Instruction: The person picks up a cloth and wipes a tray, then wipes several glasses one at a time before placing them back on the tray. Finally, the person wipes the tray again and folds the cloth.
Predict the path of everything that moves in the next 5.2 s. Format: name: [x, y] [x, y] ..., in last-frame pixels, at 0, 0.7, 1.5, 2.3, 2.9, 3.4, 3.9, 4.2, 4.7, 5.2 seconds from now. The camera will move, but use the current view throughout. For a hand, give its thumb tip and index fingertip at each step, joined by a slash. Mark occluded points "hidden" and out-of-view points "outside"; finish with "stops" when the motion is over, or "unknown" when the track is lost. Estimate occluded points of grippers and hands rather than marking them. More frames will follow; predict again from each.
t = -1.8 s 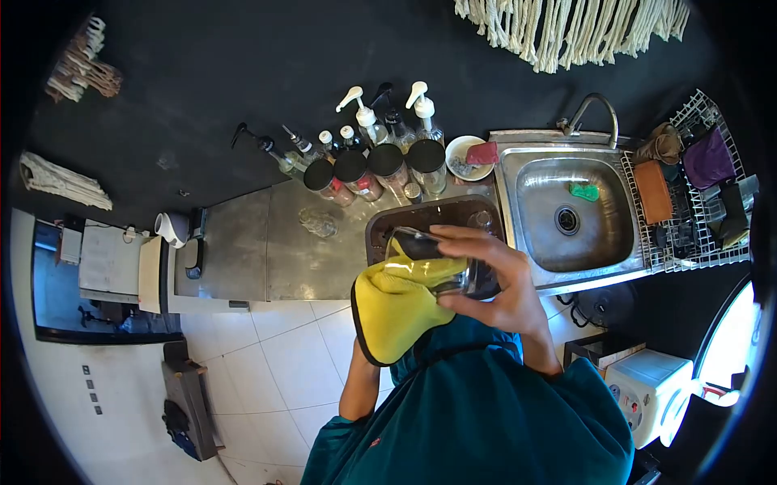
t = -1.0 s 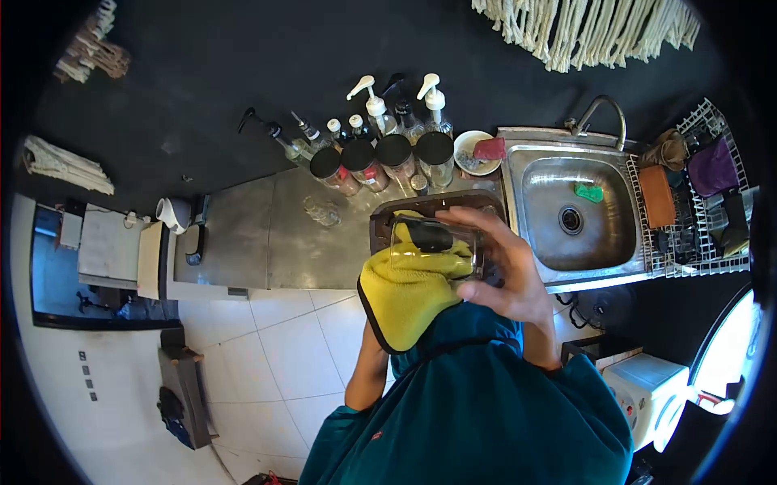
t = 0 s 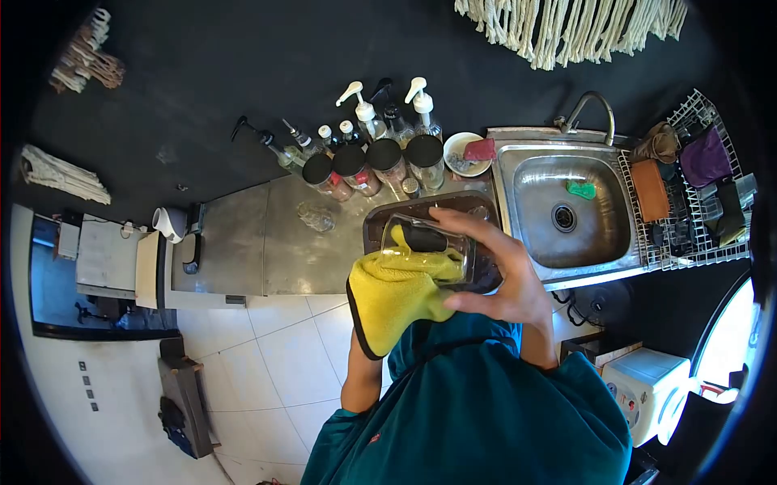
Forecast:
yellow cloth with black trim: [392, 297] [385, 299] [392, 299] [393, 294] [395, 285] [397, 281] [360, 263] [396, 289] [388, 278] [342, 274]
clear drinking glass: [429, 251] [426, 258] [434, 251] [427, 256] [439, 260] [444, 255] [447, 246] [421, 264] [418, 248] [391, 279]
left hand: [433, 289]/[425, 260] [432, 300]/[409, 263] [409, 294]/[396, 258] [424, 291]/[415, 262] [421, 275]/[419, 246] [426, 275]/[425, 255] [413, 263]/[397, 232] [413, 265]/[398, 238] [379, 255]/[389, 232] [351, 263]/[353, 254]
right hand: [447, 294]/[443, 229] [444, 302]/[438, 225] [446, 274]/[438, 225] [445, 294]/[434, 240] [441, 286]/[432, 224] [444, 290]/[440, 208] [435, 287]/[456, 222] [404, 291]/[442, 244] [397, 275]/[415, 216] [373, 292]/[379, 262]

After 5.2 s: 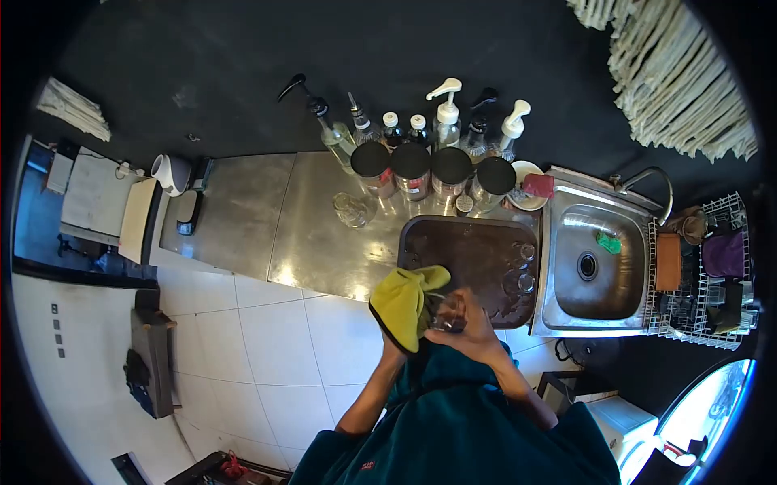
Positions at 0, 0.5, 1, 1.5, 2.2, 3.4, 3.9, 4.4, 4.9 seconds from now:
yellow cloth with black trim: [402, 304] [333, 281] [294, 265] [319, 292] [407, 307] [480, 318] [496, 316] [502, 318] [497, 335]
clear drinking glass: [446, 313] [359, 315] [369, 229] [382, 213] stops
clear drinking glass: [518, 283] [518, 283] [518, 283] [518, 283] [523, 277] [521, 296] [538, 285] [542, 283] [548, 306]
left hand: [417, 295]/[417, 283] [341, 277]/[348, 276] [301, 262]/[300, 252] [323, 296]/[318, 277] [424, 305]/[413, 290] [506, 332]/[491, 293] [515, 328]/[495, 282] [522, 325]/[509, 286] [515, 344]/[508, 295]
right hand: [434, 331]/[443, 296] [364, 306]/[344, 303] [355, 248]/[378, 222] [376, 227]/[391, 197] [520, 280]/[535, 272] [538, 338]/[556, 285] [559, 329]/[562, 274] [556, 314]/[559, 271] [569, 347]/[578, 285]

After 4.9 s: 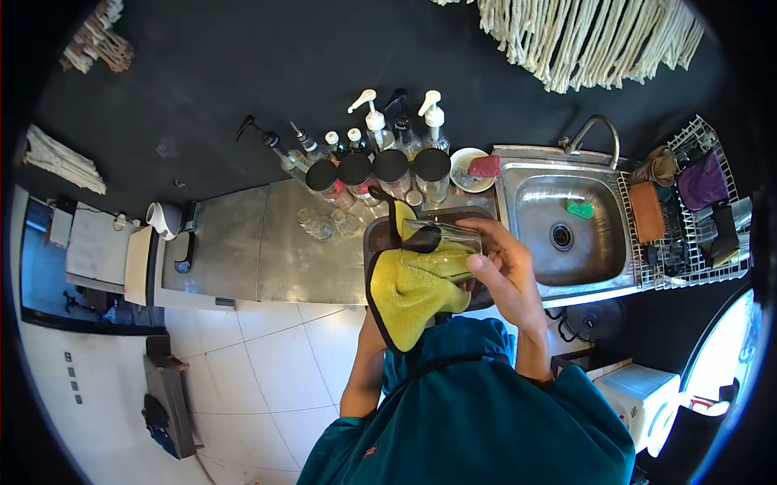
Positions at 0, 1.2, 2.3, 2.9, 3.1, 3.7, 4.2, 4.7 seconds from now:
yellow cloth with black trim: [410, 289] [404, 300] [408, 295] [409, 295] [405, 296] [404, 303] [397, 304] [393, 302]
clear drinking glass: [442, 249] [449, 267] [458, 267] [473, 268] [468, 267] [457, 280] [440, 286] [444, 288]
left hand: [430, 295]/[414, 251] [430, 297]/[420, 258] [426, 305]/[415, 261] [434, 313]/[421, 266] [433, 314]/[424, 266] [433, 310]/[416, 268] [429, 298]/[419, 267] [415, 303]/[400, 266]
right hand: [464, 280]/[463, 221] [462, 305]/[463, 238] [460, 300]/[467, 234] [468, 305]/[474, 238] [463, 303]/[471, 238] [469, 291]/[467, 237] [454, 309]/[452, 256] [459, 312]/[458, 265]

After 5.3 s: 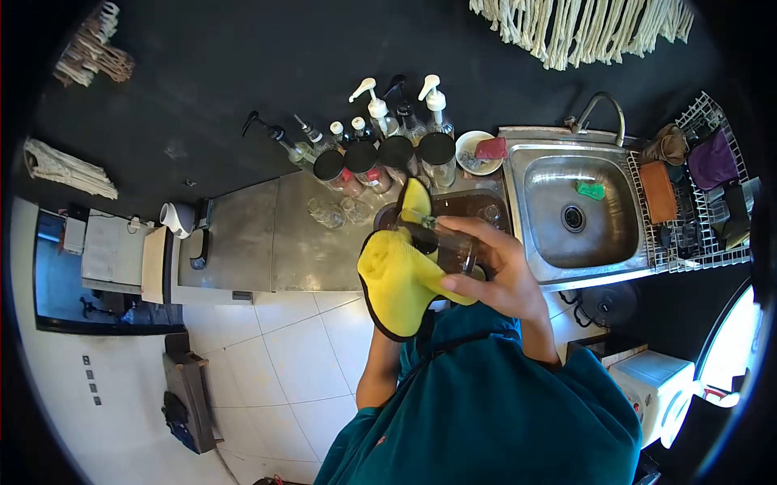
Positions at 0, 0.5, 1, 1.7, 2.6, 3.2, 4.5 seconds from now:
yellow cloth with black trim: [399, 274] [407, 275] [395, 273] hidden [399, 290] [316, 282] [269, 244]
clear drinking glass: [437, 249] [454, 245] [441, 256] [441, 256] [437, 258] [402, 226] [372, 202]
left hand: [435, 260]/[421, 234] [450, 260]/[422, 240] [432, 265]/[405, 229] unknown
right hand: [444, 281]/[443, 219] [442, 278]/[452, 210] [438, 301]/[439, 232] [435, 286]/[445, 232] [422, 279]/[436, 251] [384, 232]/[399, 204] [376, 213]/[391, 200]

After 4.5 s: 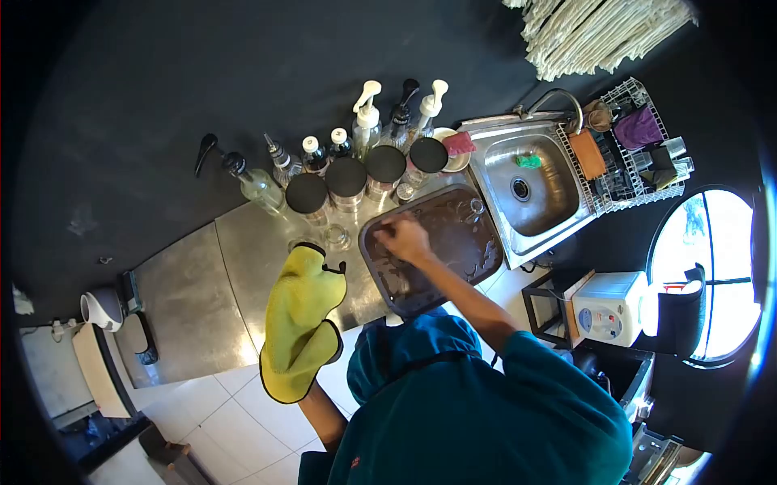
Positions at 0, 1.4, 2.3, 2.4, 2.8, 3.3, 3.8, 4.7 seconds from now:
yellow cloth with black trim: [301, 323] [516, 299] [535, 327] [538, 329] [543, 322] [556, 310] [543, 307] [556, 304]
clear faceted drinking glass: [470, 210] [543, 268] [566, 288] [569, 292] [571, 288] [584, 274] [577, 265] [587, 267]
left hand: [346, 342]/[326, 319] [537, 286]/[528, 271] [553, 314]/[545, 297] [558, 313]/[551, 296] [561, 309]/[551, 289] [570, 299]/[565, 282] [555, 293]/[550, 275] [567, 294]/[555, 275]
right hand: [380, 237]/[388, 218] [551, 290]/[551, 249] [575, 312]/[588, 283] [581, 312]/[589, 276] [582, 315]/[580, 270] [599, 296]/[593, 252] [584, 287]/[597, 262] [587, 291]/[604, 260]

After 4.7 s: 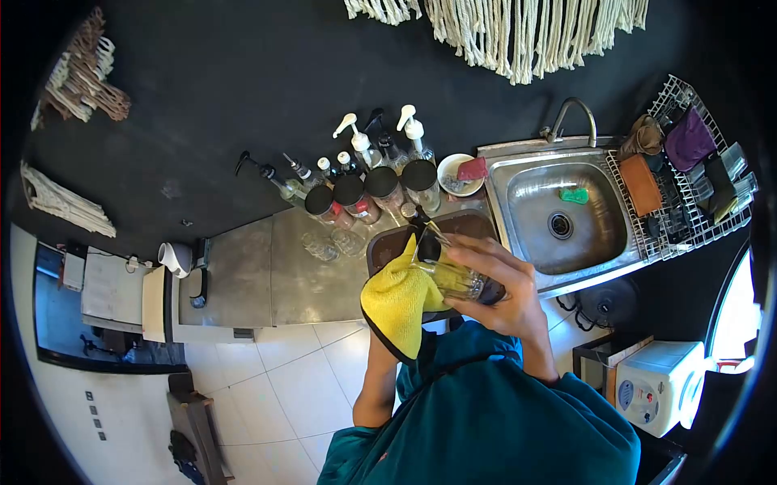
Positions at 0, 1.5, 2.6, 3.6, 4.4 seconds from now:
yellow cloth with black trim: [401, 298] [411, 281] [390, 294] [323, 316] [254, 313]
clear faceted drinking glass: [450, 266] [453, 277] [432, 296] [345, 291] [319, 273]
left hand: [420, 294]/[410, 268] [439, 300]/[422, 259] [407, 298]/[392, 267] [342, 310]/[335, 299] [249, 328]/[250, 316]
right hand: [456, 300]/[452, 250] [445, 311]/[446, 254] [429, 317]/[431, 271] [353, 293]/[349, 275] [327, 283]/[322, 262]

